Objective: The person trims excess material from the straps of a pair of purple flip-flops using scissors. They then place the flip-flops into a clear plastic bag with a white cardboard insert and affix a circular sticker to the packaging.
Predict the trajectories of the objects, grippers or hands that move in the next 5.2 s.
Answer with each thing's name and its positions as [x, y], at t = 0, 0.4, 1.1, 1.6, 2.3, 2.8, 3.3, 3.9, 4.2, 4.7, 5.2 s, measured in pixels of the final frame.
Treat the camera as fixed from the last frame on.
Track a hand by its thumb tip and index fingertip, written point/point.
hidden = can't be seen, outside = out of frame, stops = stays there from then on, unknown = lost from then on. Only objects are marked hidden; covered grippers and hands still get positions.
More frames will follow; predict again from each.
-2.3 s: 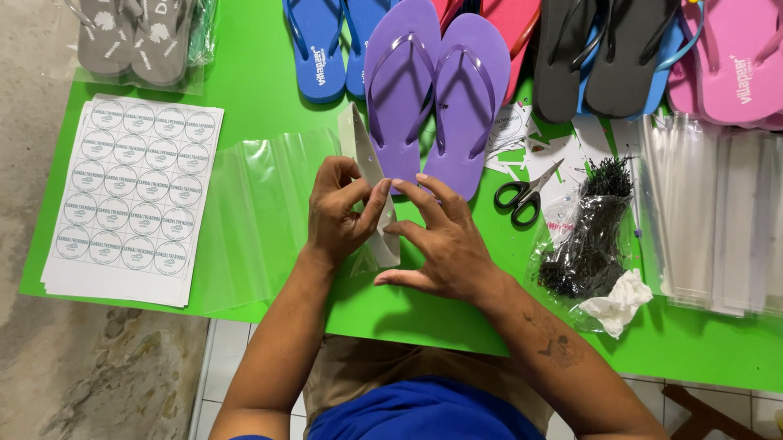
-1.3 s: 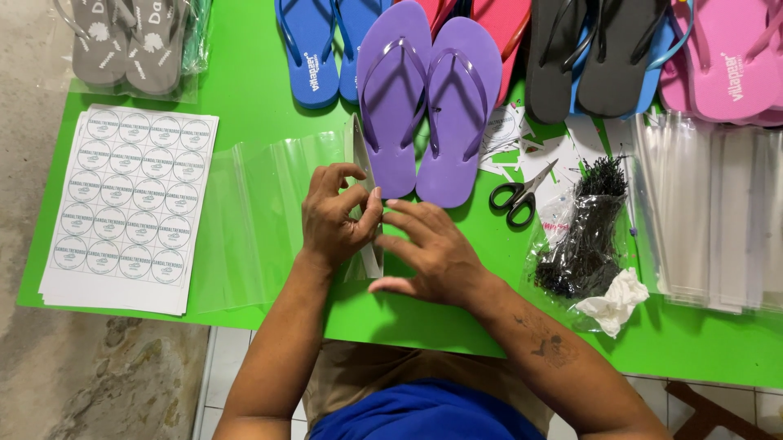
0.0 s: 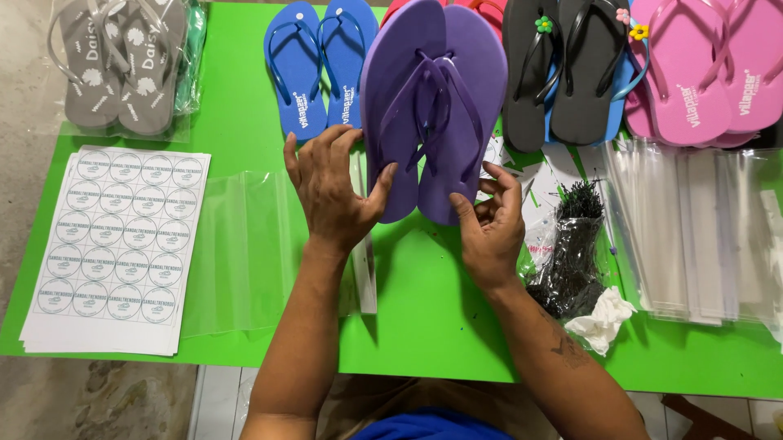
purple flip-flop (left foot): [399, 108] [396, 92] [403, 87] [407, 91] [410, 94] [415, 94] [496, 157] [504, 159] [503, 182] [493, 181] [514, 168]
purple flip-flop (right foot): [462, 112] [485, 105] [488, 109] [494, 112] [498, 111] [499, 111] [511, 239] [529, 239] [520, 256] [504, 254] [512, 245]
clear plastic bag with white header: [275, 251] [275, 251] [275, 251] [275, 251] [275, 251] [275, 251] [275, 251] [275, 251] [275, 251] [275, 251] [292, 248]
left hand: [394, 163]/[360, 133] [409, 198]/[384, 166] [422, 191]/[396, 168] [432, 188]/[406, 173] [435, 196]/[413, 179] [430, 196]/[410, 179] [418, 249]/[416, 217] [431, 250]/[426, 228] [431, 256]/[424, 236] [407, 225]/[399, 215] [394, 225]/[372, 197]
right hand: [456, 194]/[487, 167] [468, 196]/[487, 174] [478, 189]/[485, 172] [476, 191]/[482, 180] [478, 192]/[484, 181] [477, 192]/[484, 181] [635, 165]/[621, 145] [612, 170]/[608, 159] [588, 177]/[589, 182] [563, 184]/[564, 191] [576, 181]/[582, 182]

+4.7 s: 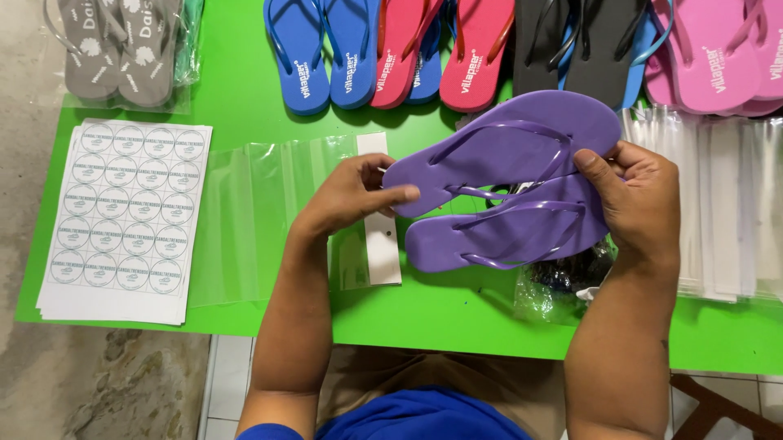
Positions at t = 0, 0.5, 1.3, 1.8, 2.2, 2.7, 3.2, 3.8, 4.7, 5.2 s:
purple flip-flop (left foot): [504, 149] [526, 136] [490, 155] [478, 147] [479, 141] [444, 144] [398, 170] stops
purple flip-flop (right foot): [514, 227] [521, 217] [504, 229] [497, 214] [480, 211] [435, 220] [412, 233] [424, 243] [395, 232] [385, 239]
clear plastic bag with white header: [294, 218] [296, 220] [295, 220] [295, 220] [305, 223] [308, 192] [303, 197] [316, 188] [323, 172] [313, 170]
left hand: [413, 196]/[405, 186] [400, 198]/[378, 169] [388, 203]/[369, 175] [379, 201]/[374, 176] [377, 196]/[379, 175] [400, 189]/[397, 167] [396, 189]/[393, 168] [406, 198]/[411, 176] [405, 206]/[403, 186] [346, 269]/[350, 259]
right hand: [579, 152]/[580, 160] [594, 150]/[600, 151] [561, 155]/[557, 158] [545, 136]/[554, 155] [546, 137]/[555, 157] [505, 157]/[507, 167] [466, 191]/[483, 159] [449, 305]/[472, 189] [423, 294]/[432, 227] [430, 301]/[427, 247]

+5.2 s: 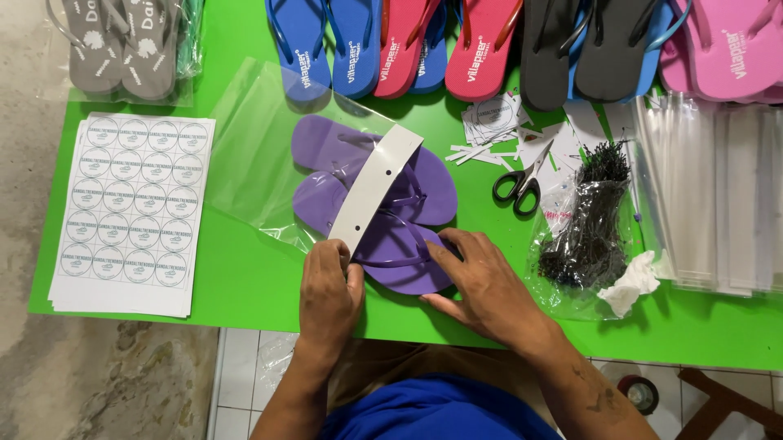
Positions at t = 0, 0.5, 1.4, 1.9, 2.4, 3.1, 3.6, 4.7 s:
purple flip-flop (left foot): [373, 166] [373, 166] [356, 161] [341, 179] [350, 172] [330, 170] [317, 178] [317, 178]
purple flip-flop (right foot): [377, 237] [355, 232] [345, 240] [345, 240] [345, 240] [345, 240] [334, 257] [307, 252]
clear plastic bag with white header: [308, 165] [313, 187] [312, 192] [304, 196] [309, 189] [313, 189] [309, 194] [325, 214]
left hand: [344, 265]/[347, 255] [370, 290]/[370, 287] [414, 189]/[418, 184] [389, 170]/[380, 169] [394, 179]/[387, 178] [415, 238]/[392, 216] [344, 304]/[342, 297] [398, 311]/[407, 302]
right hand: [428, 297]/[425, 243] [403, 292]/[400, 247] [440, 210]/[446, 196] [416, 228]/[426, 215] [408, 229]/[406, 224] [409, 226]/[414, 223] [397, 297]/[412, 280] [383, 257]/[387, 239]

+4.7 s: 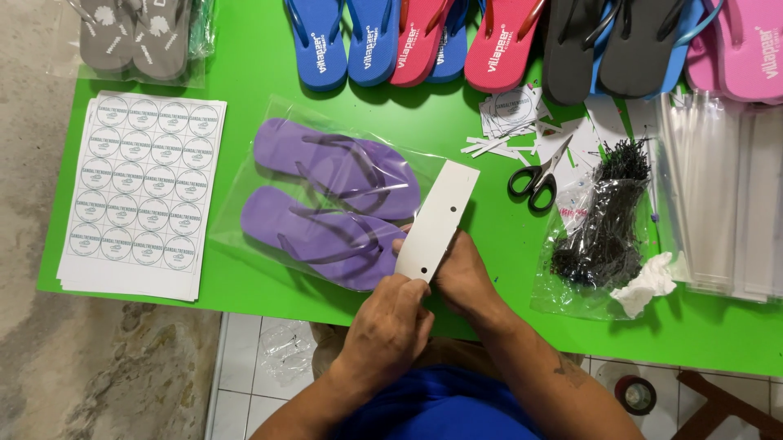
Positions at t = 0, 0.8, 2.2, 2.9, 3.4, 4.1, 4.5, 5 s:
purple flip-flop (left foot): [338, 165] [338, 165] [338, 165] [336, 160] [336, 161] [309, 155] stops
purple flip-flop (right foot): [328, 240] [322, 233] [325, 227] [330, 225] [333, 225] [302, 220] stops
clear plastic bag with white header: [343, 202] [344, 201] [341, 202] [347, 200] [346, 202] [317, 189] stops
left hand: [414, 303]/[424, 294] [422, 306]/[432, 297] [321, 257]/[282, 237] [273, 112]/[270, 118] [263, 120]/[261, 124] [495, 287]/[497, 263] [495, 289]/[502, 282] [489, 292]/[502, 283]
right hand: [399, 247]/[403, 229] [397, 279]/[397, 243] [460, 220]/[436, 208] [429, 229]/[440, 242] [452, 218]/[453, 240] [508, 135]/[515, 121] [485, 140]/[495, 117] [486, 131]/[505, 129]

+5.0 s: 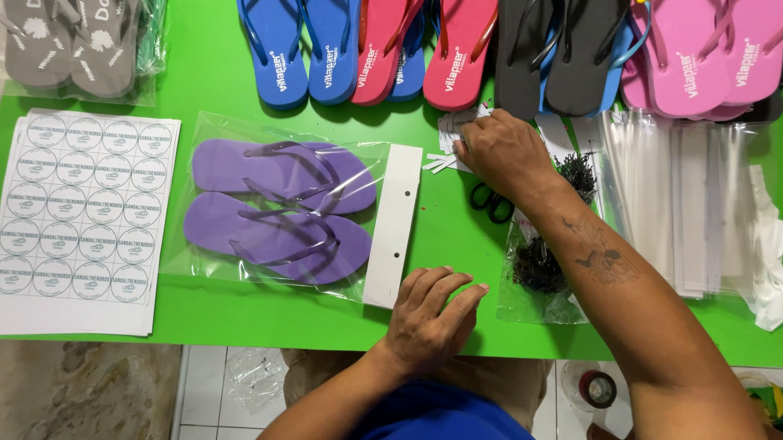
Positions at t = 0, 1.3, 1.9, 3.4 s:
round logo sticker: hidden [419, 207] [419, 213] [449, 228]
left hand: [472, 298]/[484, 289] [412, 217]/[415, 223] [400, 215]/[405, 219] [426, 250]/[401, 249]
right hand: [458, 144]/[475, 142] [471, 208]/[457, 198] [444, 202]/[441, 211] [464, 237]/[466, 235]

